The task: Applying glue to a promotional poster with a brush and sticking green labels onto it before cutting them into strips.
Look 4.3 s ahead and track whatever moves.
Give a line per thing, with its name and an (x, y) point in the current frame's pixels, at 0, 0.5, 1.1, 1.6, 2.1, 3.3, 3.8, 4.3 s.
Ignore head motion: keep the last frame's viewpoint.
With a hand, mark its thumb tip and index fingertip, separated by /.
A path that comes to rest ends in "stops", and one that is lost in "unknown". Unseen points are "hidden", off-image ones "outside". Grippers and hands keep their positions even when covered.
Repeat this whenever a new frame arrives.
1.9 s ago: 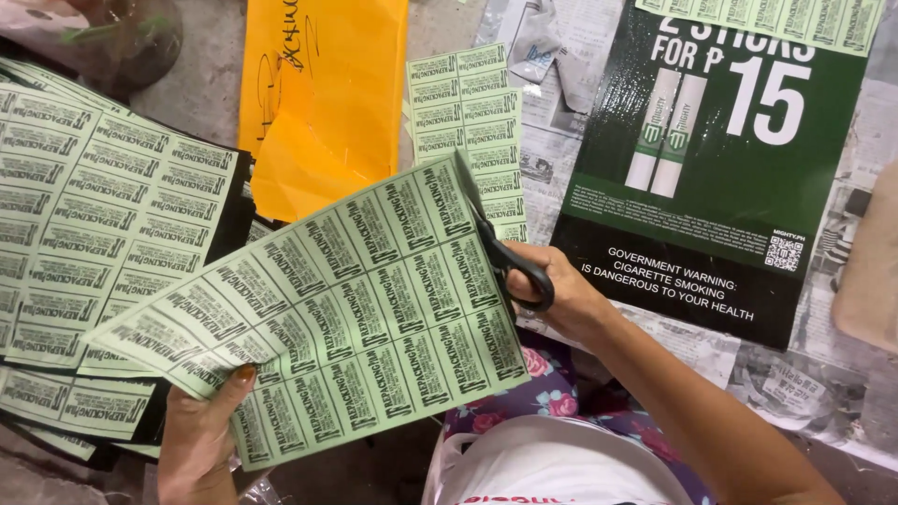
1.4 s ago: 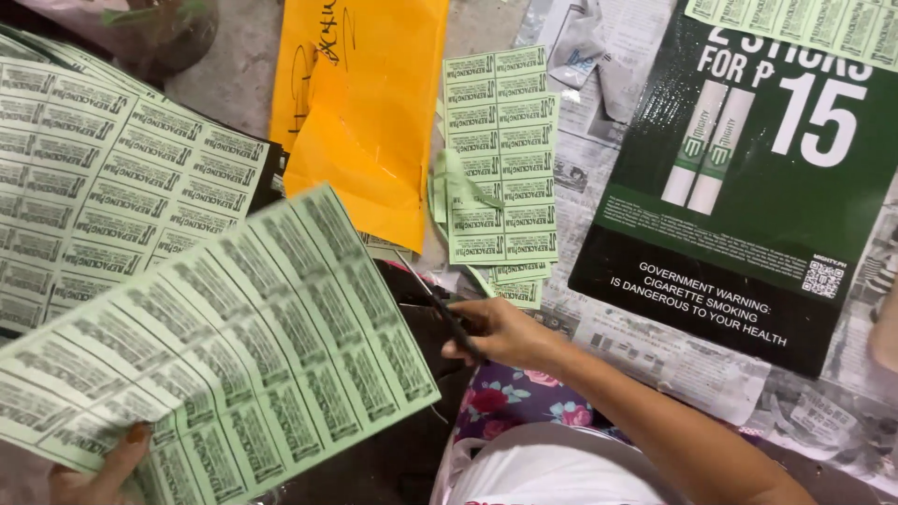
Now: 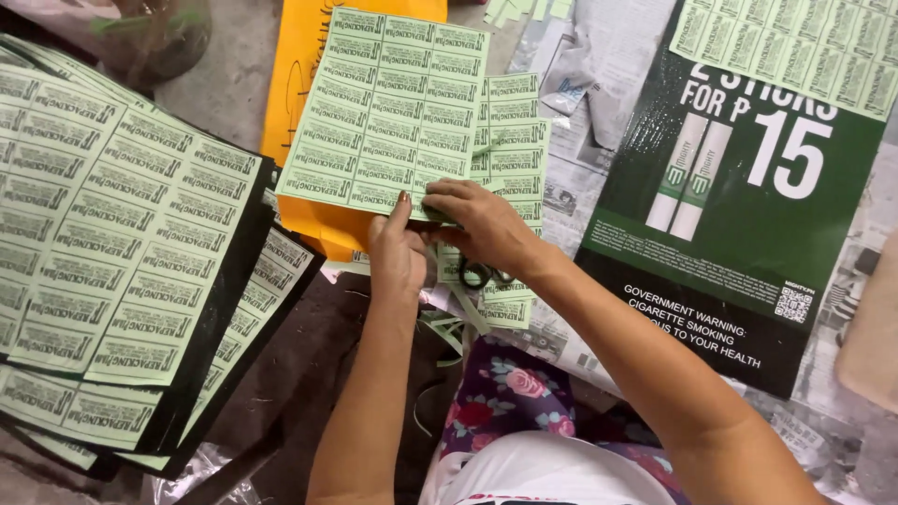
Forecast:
stack of green label sheets: (387, 112) (388, 103) (401, 95) (400, 104) (401, 103) (411, 104) (414, 101) hidden
left hand: (403, 194)/(400, 219) (411, 203)/(395, 218) (418, 210)/(404, 205) (419, 212)/(405, 205) (394, 206)/(399, 223) (405, 215)/(391, 199) (407, 230)/(383, 209) (399, 162)/(388, 175)
right hand: (433, 229)/(421, 199) (428, 205)/(419, 192) (436, 192)/(426, 192) (431, 204)/(419, 198) (425, 211)/(419, 196) (434, 217)/(419, 195) (439, 195)/(416, 168) (468, 197)/(464, 161)

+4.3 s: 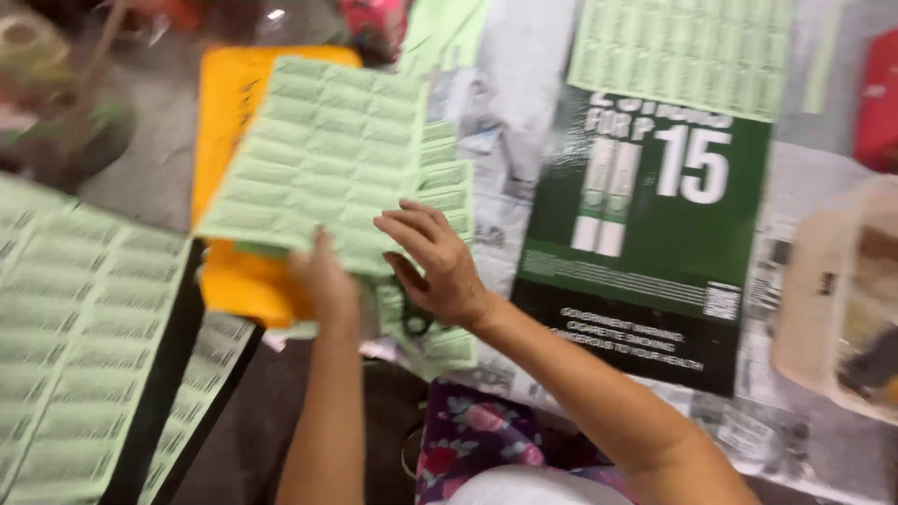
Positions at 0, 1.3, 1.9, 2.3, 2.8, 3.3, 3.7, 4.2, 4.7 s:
wide green label sheet: (326, 166) hidden hidden (598, 177) (666, 148) (648, 177) (643, 184) (637, 182) (648, 189)
right hand: (388, 253)/(373, 223) (436, 105)/(438, 98) (575, 68)/(574, 52) (728, 149)/(720, 124) (768, 159)/(793, 127) (752, 180)/(778, 150) (751, 141)/(793, 109) (727, 95)/(759, 80) (651, 135)/(682, 112)

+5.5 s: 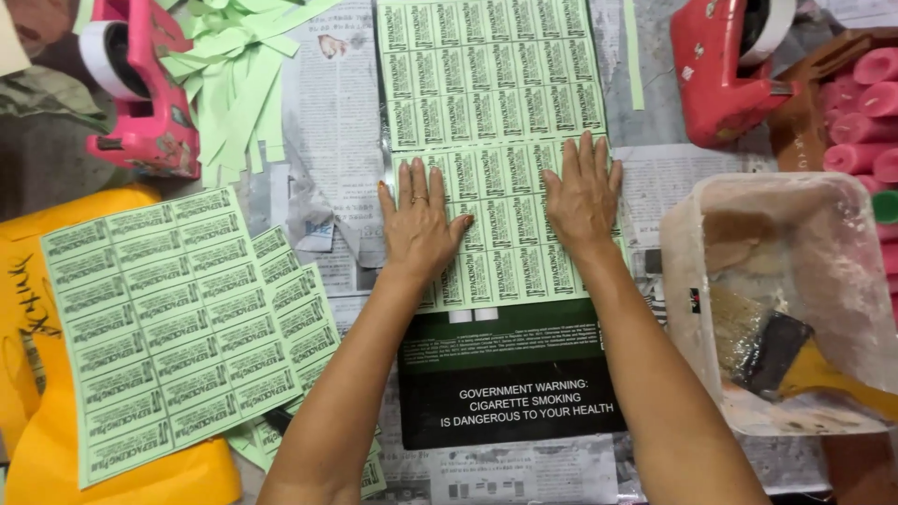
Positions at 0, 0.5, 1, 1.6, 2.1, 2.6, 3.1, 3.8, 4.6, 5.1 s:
left hand: (469, 212)/(433, 169) (468, 212)/(433, 169) (463, 230)/(437, 181) (436, 293)/(433, 221) (383, 411)/(376, 414) (348, 455)/(338, 420) (312, 457)/(316, 426) (332, 429)/(335, 423) (334, 444)/(334, 435) (341, 451)/(336, 436)
right hand: (547, 168)/(568, 141) (547, 171)/(570, 143) (545, 172)/(568, 144) (519, 259)/(545, 209) (501, 391)/(491, 360) (371, 436)/(359, 420) (369, 434)/(363, 418) (360, 431)/(353, 405) (368, 409)/(364, 395) (348, 438)/(357, 393)

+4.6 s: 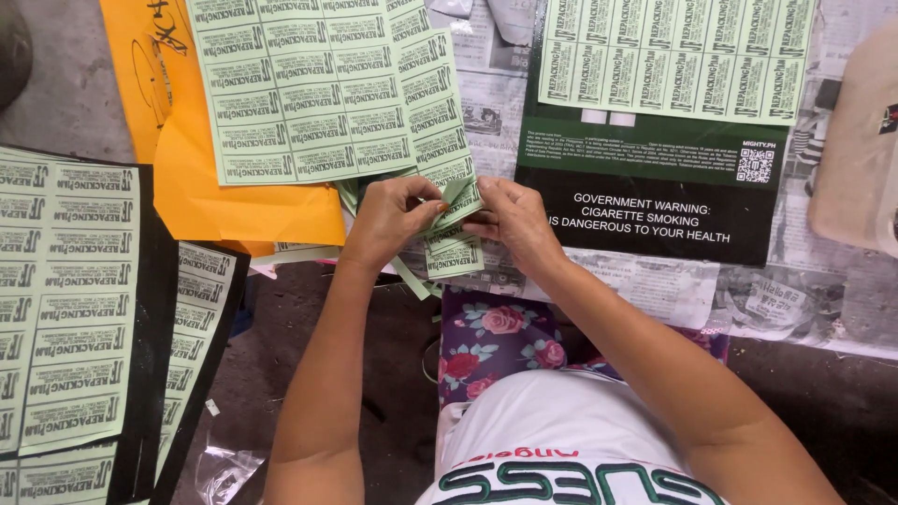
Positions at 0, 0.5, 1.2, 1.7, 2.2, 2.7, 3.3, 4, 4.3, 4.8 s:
narrow green label sheet: (432, 119) (432, 119) (432, 119) (432, 119) (432, 119) (432, 119) (427, 120) (437, 236) (420, 256) (657, 181)
left hand: (444, 211)/(446, 202) (451, 216)/(448, 202) (451, 216)/(449, 196) (449, 209)/(449, 194) (465, 200)/(458, 187) (457, 193)/(461, 192) (427, 178)/(433, 189) (375, 371)/(380, 338) (360, 378)/(353, 362) (530, 209)/(533, 198)
right hand: (480, 187)/(471, 182) (464, 201)/(470, 172) (461, 210)/(473, 171) (461, 210)/(472, 170) (461, 205)/(472, 169) (462, 209)/(473, 169) (461, 201)/(465, 158) (495, 157)/(488, 162) (529, 179)/(527, 155) (762, 220)/(801, 183)

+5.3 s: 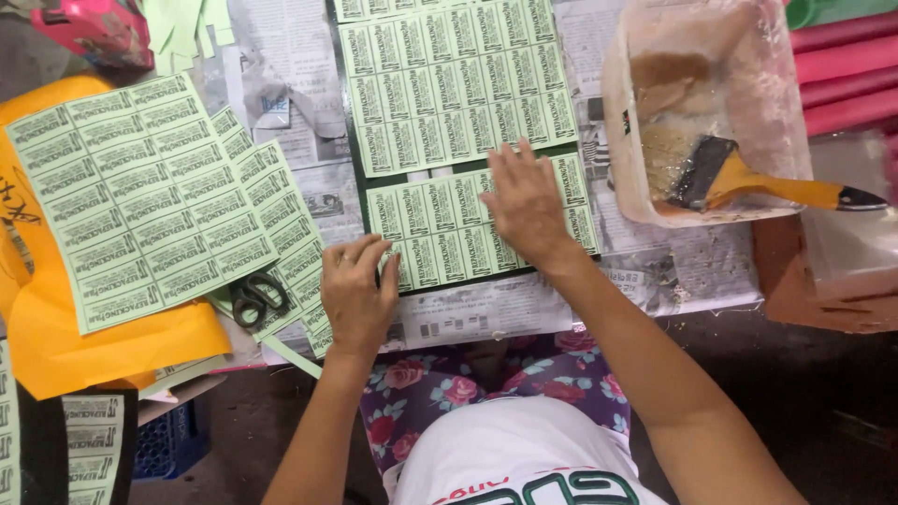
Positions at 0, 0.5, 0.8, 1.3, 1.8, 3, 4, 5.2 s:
left hand: (398, 253)/(392, 242) (376, 186)/(387, 159) (381, 195)/(389, 175) (400, 245)/(401, 213) (434, 251)/(407, 211) (426, 245)/(398, 205) (423, 239)/(394, 201) (393, 269)/(387, 221)
right hand: (492, 187)/(494, 151) (521, 127)/(541, 97) (481, 154)/(482, 136) (437, 196)/(446, 166) (500, 220)/(516, 181) (495, 218)/(512, 178) (494, 216)/(509, 175) (593, 258)/(589, 232)

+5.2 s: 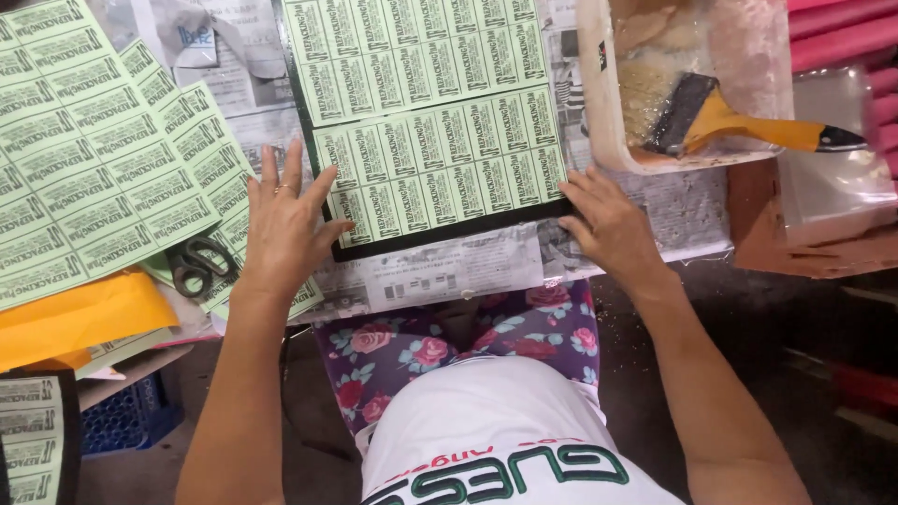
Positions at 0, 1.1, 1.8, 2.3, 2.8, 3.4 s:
wide green label sheet: (414, 42) (414, 42) (414, 42) (414, 42) (414, 42) (366, 9)
narrow green label sheet: (441, 166) (433, 167) (425, 168) (423, 171) (443, 162) (421, 190)
dark green cigarette poster: (421, 77) (411, 72) (396, 49) (388, 45) (403, 12) (374, 14)
left hand: (347, 230)/(337, 176) (322, 275)/(341, 267) (318, 223)/(341, 213) (328, 229)/(340, 211) (293, 134)/(335, 142) (278, 98)/(251, 23)
right hand: (560, 212)/(556, 184) (563, 198)/(558, 176) (402, 248)/(400, 214) (364, 224)/(353, 186) (400, 297)/(389, 261) (496, 249)/(504, 251)

